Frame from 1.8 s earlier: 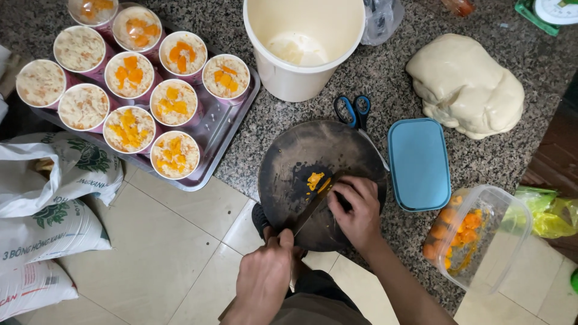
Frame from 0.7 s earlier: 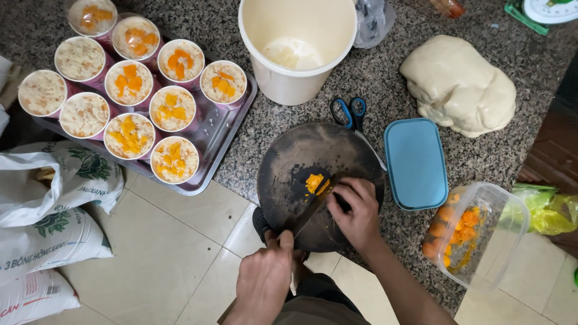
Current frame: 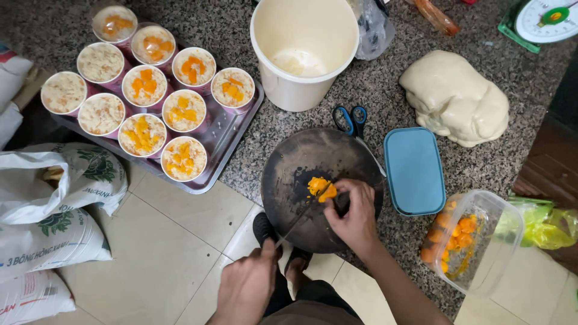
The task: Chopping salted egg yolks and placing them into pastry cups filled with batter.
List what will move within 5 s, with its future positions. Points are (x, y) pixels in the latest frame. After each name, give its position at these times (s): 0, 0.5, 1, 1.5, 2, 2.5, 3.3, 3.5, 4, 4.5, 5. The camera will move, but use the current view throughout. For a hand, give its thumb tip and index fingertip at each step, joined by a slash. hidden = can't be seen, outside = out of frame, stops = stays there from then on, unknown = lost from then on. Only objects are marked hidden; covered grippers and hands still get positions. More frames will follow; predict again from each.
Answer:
cleaver with wooden handle: (291, 229) (274, 233) (285, 231) (280, 231) (207, 198) (120, 172) (111, 169) (91, 167) (115, 155) (257, 214) (278, 230)
chopped salted egg yolk portion: (316, 186) (316, 188) (314, 190) (309, 183) (215, 145) (110, 110) (109, 109) (93, 109) stops
chopped salted egg yolk portion: (329, 191) (324, 200) (322, 204) (316, 198) stops
left hand: (271, 262)/(265, 253) (268, 261)/(273, 265) (283, 251)/(288, 256) (276, 247)/(281, 250) (208, 225)/(214, 228) (127, 189)/(135, 192) (113, 189)/(124, 193) (96, 190)/(105, 199) (117, 183)/(126, 191) (247, 233)/(245, 243) (269, 248)/(271, 254)
right hand: (330, 201)/(338, 185) (318, 210)/(320, 194) (317, 212)/(319, 192) (333, 204)/(336, 180) (224, 170)/(223, 137) (108, 154)/(112, 117) (111, 146)/(122, 105) (109, 135)/(123, 96) (230, 123)/(232, 101) (317, 222)/(327, 207) (299, 220)/(322, 200)

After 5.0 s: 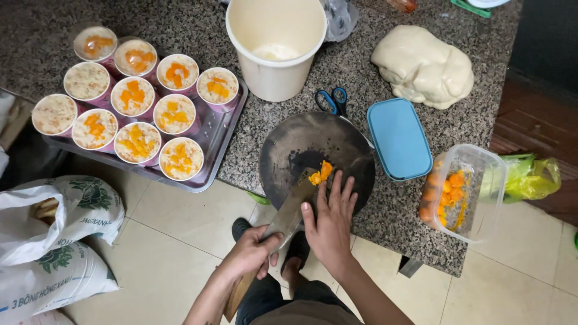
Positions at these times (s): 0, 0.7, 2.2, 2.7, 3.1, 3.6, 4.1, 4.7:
cleaver with wooden handle: (285, 219) (190, 196) (61, 158) (210, 136) (265, 170) (293, 188) (299, 192) (301, 198)
chopped salted egg yolk portion: (316, 178) (186, 137) hidden hidden hidden hidden hidden hidden
salted egg yolk piece: (326, 169) (326, 169) (326, 169) (326, 169) (326, 169) (319, 170) (315, 169) (309, 167)
left hand: (280, 237)/(282, 243) (189, 221)/(198, 225) (64, 191)/(72, 199) (204, 174)/(206, 187) (258, 203)/(256, 209) (282, 218)/(279, 223) (290, 215)/(286, 216) (284, 234)/(282, 228)
right hand: (305, 205)/(323, 183) (212, 161)/(214, 135) (118, 103)/(129, 107) (277, 78)/(282, 69) (343, 146)/(342, 127) (322, 181)/(325, 163) (319, 175)/(318, 167) (318, 176)/(320, 169)

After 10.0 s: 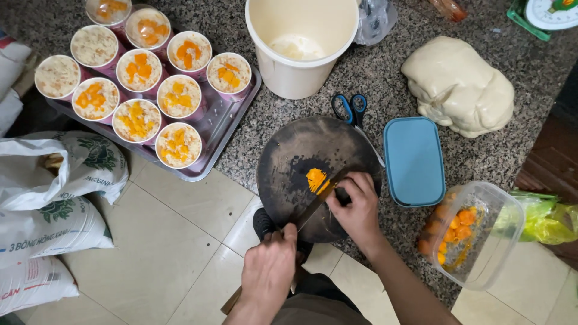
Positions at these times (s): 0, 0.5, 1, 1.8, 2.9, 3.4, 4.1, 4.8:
cleaver with wooden handle: (307, 212) (306, 210) (303, 213) (281, 230) (255, 237) (138, 164) (106, 107) (97, 105)
salted egg yolk piece: (317, 180) (317, 180) (314, 182) (315, 189) (273, 196) (108, 110) (95, 48) (93, 43)
left hand: (281, 243)/(282, 236) (281, 241)/(282, 234) (278, 244)/(279, 231) (274, 255)/(278, 266) (249, 256)/(250, 268) (136, 191)/(145, 200) (105, 129)/(117, 136) (94, 129)/(108, 136)
right hand: (334, 193)/(338, 187) (333, 192)/(335, 187) (333, 193)/(335, 187) (320, 206)/(324, 183) (322, 193)/(327, 170) (136, 129)/(136, 98) (119, 91)/(125, 64) (119, 75)/(141, 63)

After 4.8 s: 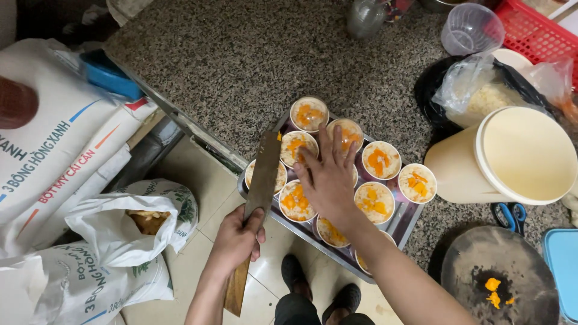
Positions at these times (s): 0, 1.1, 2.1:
cleaver with wooden handle: (261, 188) (257, 166) (401, 279)
left hand: (260, 213)/(266, 218) (256, 205)/(253, 216) (391, 293)/(389, 299)
right hand: (295, 165)/(302, 148) (315, 147)/(315, 126) (474, 295)/(491, 274)

